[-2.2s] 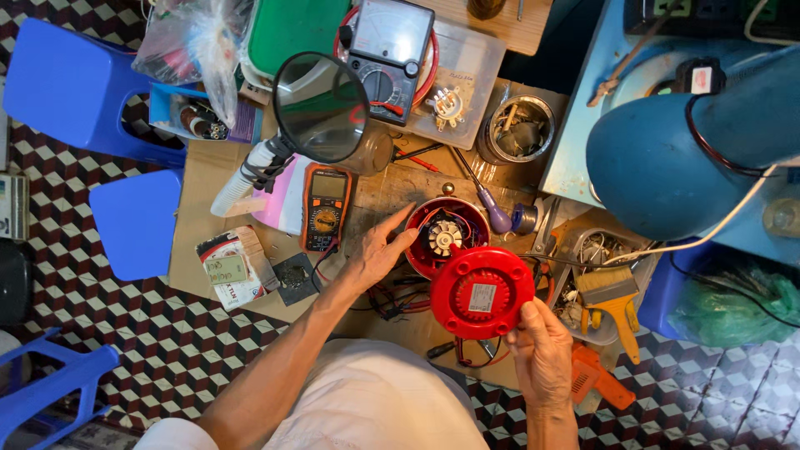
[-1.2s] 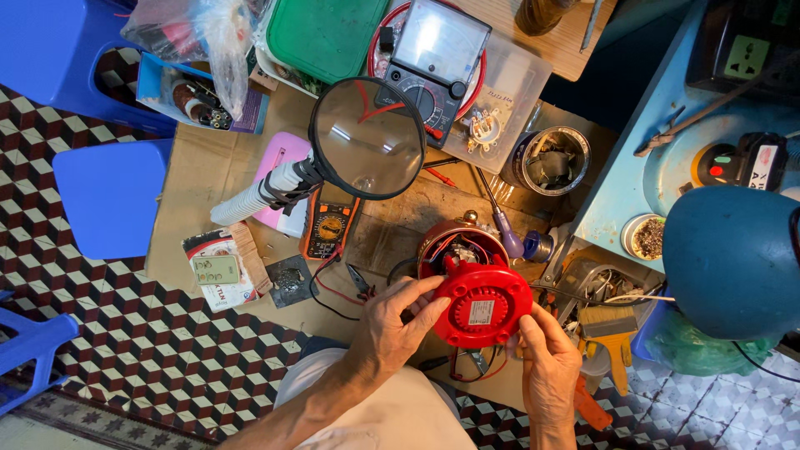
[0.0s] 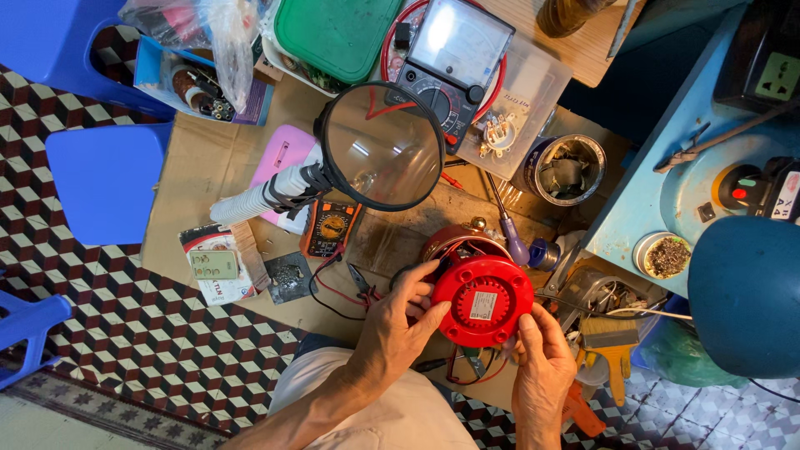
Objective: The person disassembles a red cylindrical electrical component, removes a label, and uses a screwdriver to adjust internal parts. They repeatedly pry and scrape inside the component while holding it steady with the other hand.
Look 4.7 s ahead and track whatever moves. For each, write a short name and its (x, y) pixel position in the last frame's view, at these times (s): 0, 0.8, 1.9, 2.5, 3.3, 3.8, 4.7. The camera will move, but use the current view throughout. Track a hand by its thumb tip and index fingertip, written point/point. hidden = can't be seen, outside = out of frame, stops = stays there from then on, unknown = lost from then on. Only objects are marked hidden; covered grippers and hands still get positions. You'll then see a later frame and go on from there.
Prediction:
round red plastic cover with label: (482, 302) (476, 293) (470, 294) (470, 291) (469, 290) (470, 288) (473, 295)
red cylindrical motor housing: (461, 254) (461, 254) (461, 254) (461, 254) (461, 254) (461, 261) (458, 270)
left hand: (446, 307)/(435, 264) (438, 295)/(432, 265) (428, 287)/(424, 262) (428, 285)/(425, 261) (427, 279)/(422, 257) (442, 330)/(433, 243) (446, 335)/(451, 249)
right hand: (528, 318)/(525, 302) (520, 309)/(518, 296) (514, 316)/(513, 300) (507, 310)/(507, 296) (507, 308)/(511, 295) (506, 304)/(512, 285) (498, 311)/(506, 294)

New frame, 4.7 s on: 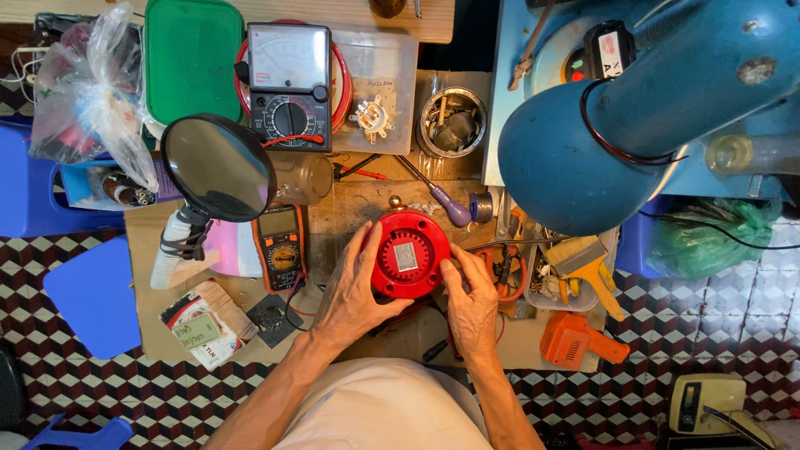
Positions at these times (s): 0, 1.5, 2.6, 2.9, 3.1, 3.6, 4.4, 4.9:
round red plastic cover with label: (406, 256) (397, 257) (385, 289) (385, 289) (385, 289) (385, 289) (385, 289) (380, 244)
red cylindrical motor housing: (406, 244) (401, 240) (391, 278) (391, 278) (391, 278) (391, 278) (391, 278) (384, 235)
left hand: (409, 305)/(374, 225) (407, 297)/(363, 217) (317, 242)/(319, 214) (319, 245)/(323, 219) (297, 256)/(330, 241) (336, 299)/(361, 274) (317, 305)/(298, 277) (360, 246)/(359, 217)
right hand: (445, 264)/(451, 246) (427, 253)/(447, 219) (553, 308)/(502, 272) (536, 337)/(493, 301) (533, 338)/(487, 304) (499, 316)/(515, 275) (467, 260)/(470, 225) (417, 224)/(420, 195)

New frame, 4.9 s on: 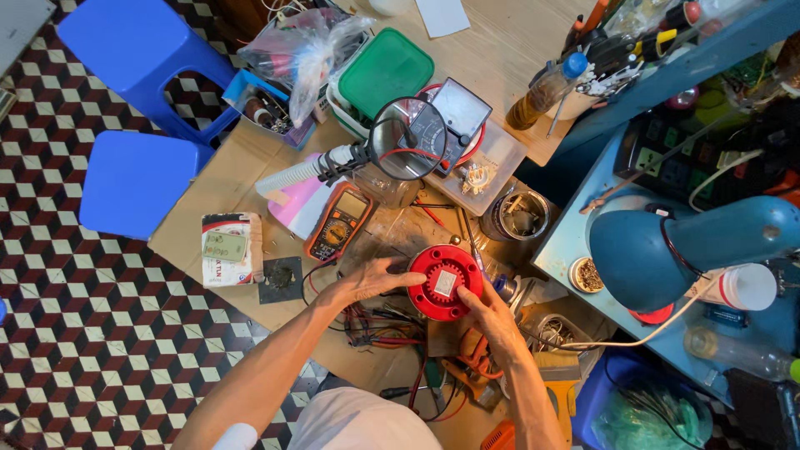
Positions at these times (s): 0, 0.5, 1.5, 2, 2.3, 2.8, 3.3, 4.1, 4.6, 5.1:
round red plastic cover with label: (445, 283) (425, 285) (449, 303) (444, 304) (445, 304) (442, 293) (427, 290) stops
red cylindrical motor housing: (442, 280) (425, 280) (448, 295) (447, 294) (446, 294) (442, 287) (424, 286) stops
left hand: (422, 277)/(416, 259) (398, 291)/(402, 275) (437, 330)/(420, 257) (435, 324)/(414, 245) (433, 325)/(413, 247) (437, 319)/(414, 242) (306, 264)/(301, 262) (295, 240)/(286, 241) (304, 274)/(302, 271) (388, 283)/(395, 275)
right hand: (461, 289)/(466, 272) (441, 297)/(449, 280) (520, 354)/(523, 341) (653, 326)/(662, 314) (715, 328)/(713, 312) (660, 334)/(670, 324) (465, 339)/(469, 318) (486, 371)/(495, 358) (487, 294)/(492, 286) (480, 271)/(492, 271)

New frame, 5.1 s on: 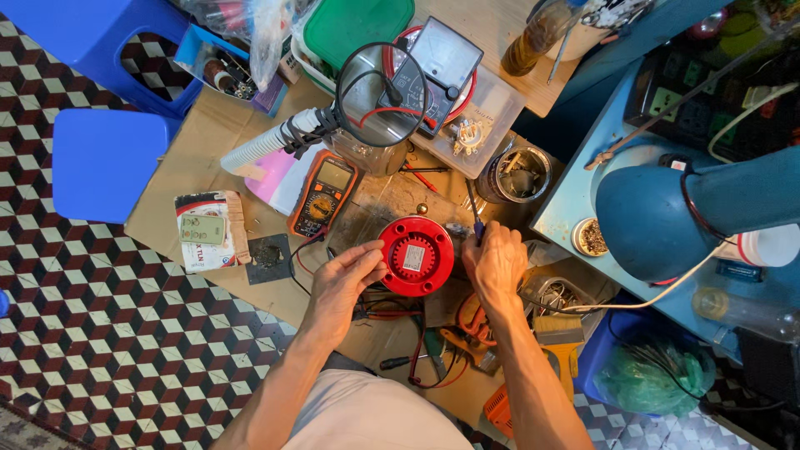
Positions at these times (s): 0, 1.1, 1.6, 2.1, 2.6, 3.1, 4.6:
round red plastic cover with label: (414, 256) (414, 256) (414, 256) (414, 256) (414, 256) (414, 256) (418, 281)
red cylindrical motor housing: (412, 251) (412, 251) (412, 251) (412, 251) (412, 251) (412, 251) (416, 277)
purple-handled screwdriver: (478, 225) (494, 366) (504, 389) (448, 418) (440, 401) (462, 387) (451, 397)
left hand: (371, 255)/(380, 246) (417, 329)/(420, 328) (435, 305)/(444, 313) (414, 319)/(428, 330) (415, 304)/(431, 316) (385, 285)/(393, 296) (398, 319)/(416, 239)
right hand: (474, 235)/(486, 234) (523, 402)/(515, 383) (473, 418)/(485, 387) (424, 374)/(437, 363) (422, 361)/(433, 348) (448, 347)/(460, 335) (441, 367)/(452, 353)

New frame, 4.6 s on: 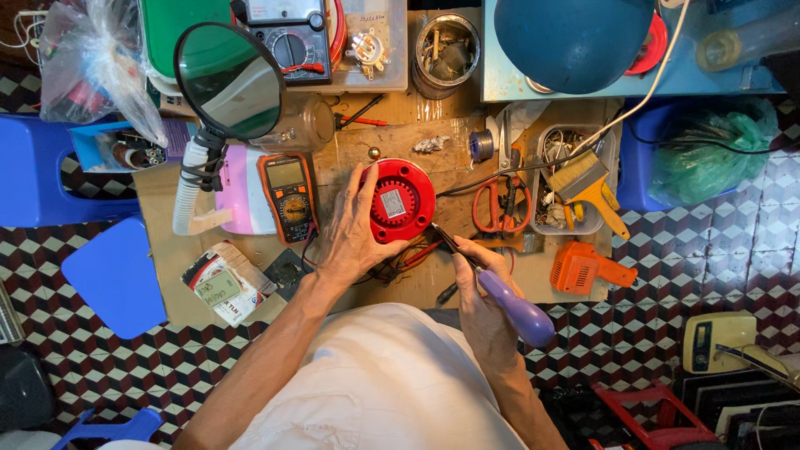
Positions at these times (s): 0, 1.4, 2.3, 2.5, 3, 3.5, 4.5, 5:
purple-handled screwdriver: (488, 280) (472, 261) (437, 236) (439, 231) (433, 233) (440, 226) (446, 216) (446, 217)
left hand: (407, 244)/(370, 164) (409, 241)/(364, 164) (410, 239)/(364, 162) (411, 240)/(366, 163) (412, 240)/(364, 159) (413, 235)/(363, 149) (450, 241)/(428, 193) (441, 221)/(440, 197)
right hand: (457, 262)/(460, 243) (439, 250)/(443, 235) (419, 226)/(424, 215) (419, 221)/(425, 214) (419, 238)/(447, 190) (421, 223)/(438, 212) (423, 214)/(427, 202) (424, 221)/(454, 210)

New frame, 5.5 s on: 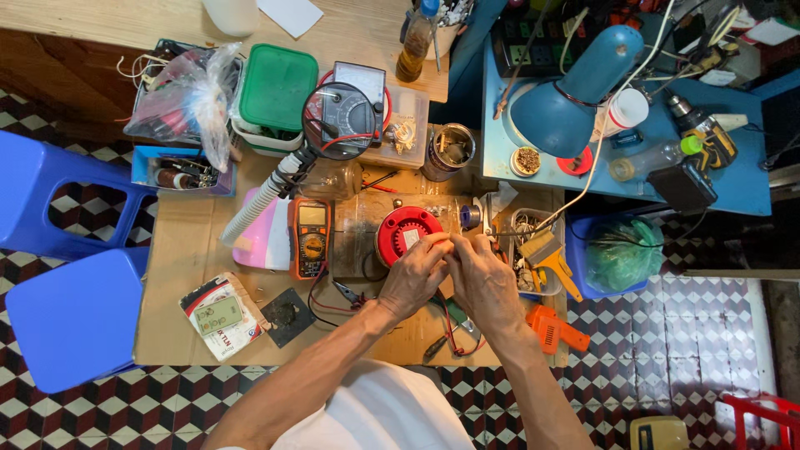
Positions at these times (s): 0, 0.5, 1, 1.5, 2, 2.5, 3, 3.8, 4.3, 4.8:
purple-handled screwdriver: (462, 254) (457, 251) (448, 250) (446, 249) (451, 254) (450, 252) (448, 252) (450, 254) (455, 253) (446, 257)
left hand: (452, 262)/(449, 240) (452, 265)/(444, 241) (362, 254)/(353, 234) (271, 279)/(256, 275) (270, 260)/(261, 264) (310, 281)/(302, 272) (364, 282)/(376, 242) (374, 295)/(378, 244) (371, 307)/(380, 249) (372, 305)/(380, 247)
right hand: (445, 258)/(451, 236) (445, 257)/(456, 244) (438, 253)/(447, 231) (442, 246)/(453, 240) (439, 252)/(460, 237) (443, 258)/(450, 237) (441, 261)/(447, 235) (445, 264)/(455, 230) (441, 254)/(467, 238) (439, 267)/(453, 238)

